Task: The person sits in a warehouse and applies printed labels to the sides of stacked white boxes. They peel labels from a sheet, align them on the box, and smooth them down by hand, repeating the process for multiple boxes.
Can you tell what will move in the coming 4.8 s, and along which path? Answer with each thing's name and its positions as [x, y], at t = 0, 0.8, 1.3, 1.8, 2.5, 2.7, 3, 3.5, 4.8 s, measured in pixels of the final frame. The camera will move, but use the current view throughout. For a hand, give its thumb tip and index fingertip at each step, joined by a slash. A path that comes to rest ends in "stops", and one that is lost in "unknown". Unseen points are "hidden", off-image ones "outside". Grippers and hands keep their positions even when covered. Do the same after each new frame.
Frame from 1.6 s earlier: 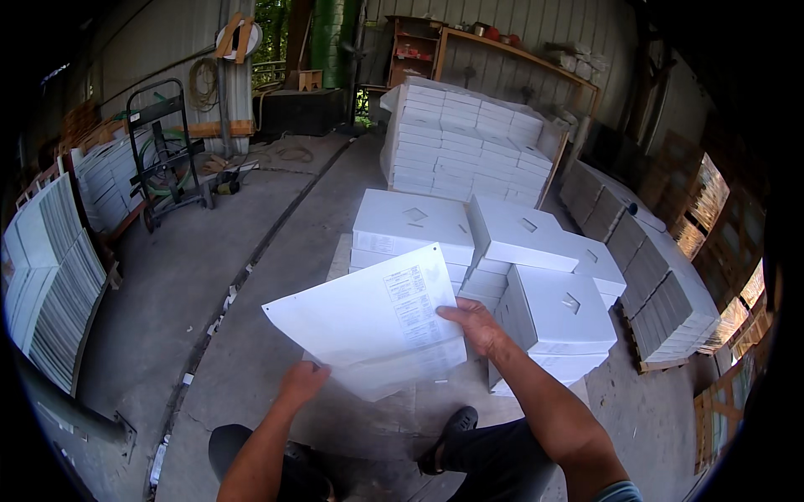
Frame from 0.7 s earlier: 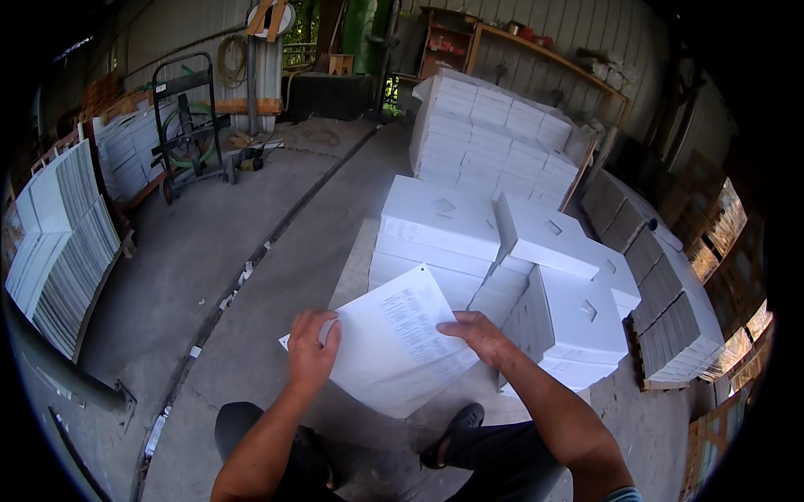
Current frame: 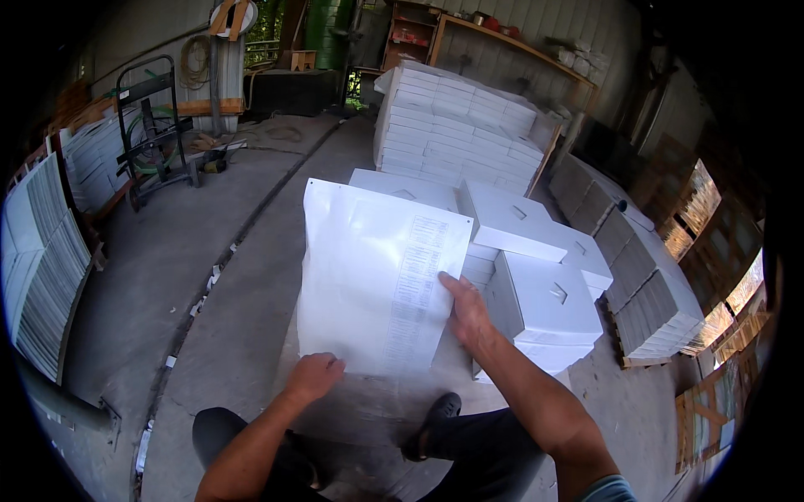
white label backing sheet: [377, 279] [359, 265] [337, 342] [350, 370] [346, 376] [347, 361] [346, 362] [332, 345] [309, 330]
left hand: [339, 367]/[330, 372] [301, 330]/[307, 324] [283, 337]/[285, 335] [318, 345]/[325, 352] [330, 349]/[340, 359] [332, 347]/[341, 355] [332, 349]/[341, 357] [332, 349]/[343, 357] [344, 359]/[351, 355]
right hand: [441, 272]/[432, 269] [437, 293]/[433, 297] [404, 361]/[410, 360] [373, 343]/[374, 329] [348, 375]/[346, 342] [350, 374]/[350, 344] [353, 369]/[352, 342] [355, 367]/[354, 350] [360, 354]/[365, 354]

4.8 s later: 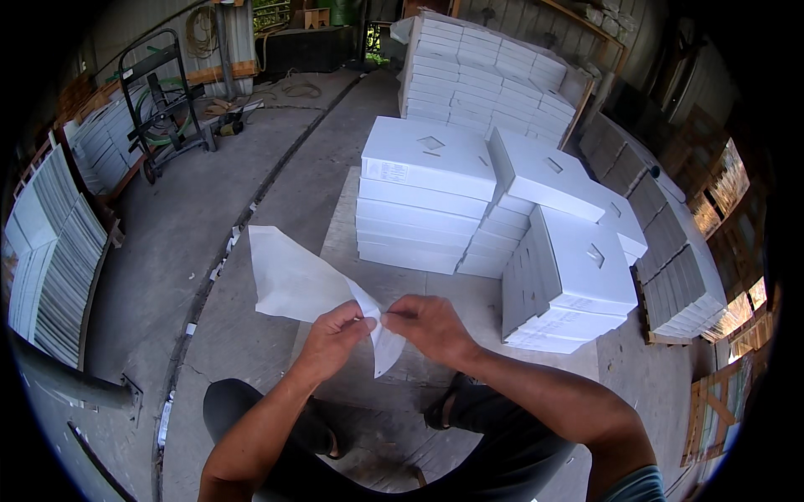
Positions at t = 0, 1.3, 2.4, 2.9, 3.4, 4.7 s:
white label backing sheet: [329, 291] [367, 347] [354, 362] [336, 392] [375, 396] [398, 348]
printed white label: hidden hidden [352, 352] [377, 325] [417, 290] [386, 196]
left hand: [368, 323]/[376, 318] [357, 316]/[364, 324] [349, 324]/[352, 326] [326, 333]/[318, 337] [345, 335]/[337, 335] [370, 196]/[369, 200]
right hand: [386, 318]/[392, 317] [388, 331]/[386, 325] [396, 344]/[386, 336] [413, 307]/[415, 305] [441, 282]/[446, 279] [408, 194]/[412, 196]

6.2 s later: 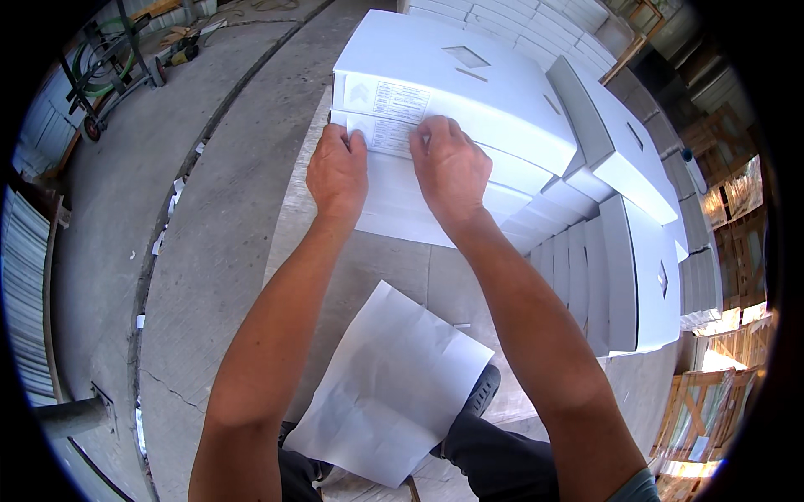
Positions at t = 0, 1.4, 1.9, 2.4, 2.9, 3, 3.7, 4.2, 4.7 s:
white label backing sheet: [391, 385] [391, 385] [380, 394] [321, 413] outside outside outside outside outside
left hand: [357, 135]/[345, 142] [352, 266]/[341, 272] [408, 361]/[398, 332] [321, 393]/[328, 363] [250, 480]/[281, 457] [242, 478]/[275, 457] [212, 447]/[255, 414] [213, 460]/[268, 431] [243, 464]/[281, 442]
right hand: [418, 134]/[429, 136] [453, 319]/[463, 314] [435, 329]/[431, 332] [370, 362]/[361, 384] outside/[536, 442] outside/[508, 453] outside outside/[376, 446] outside/[350, 483]

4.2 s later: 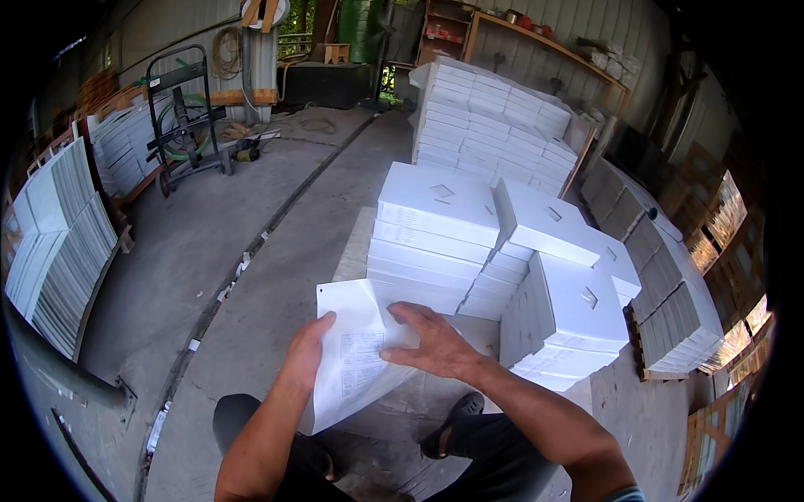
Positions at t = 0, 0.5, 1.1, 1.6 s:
white label backing sheet: [374, 354] [385, 367] [386, 374] [393, 374]
right hand: [385, 351]/[397, 306] [380, 352]/[384, 330] [381, 346]/[390, 322] [399, 337]/[396, 323]

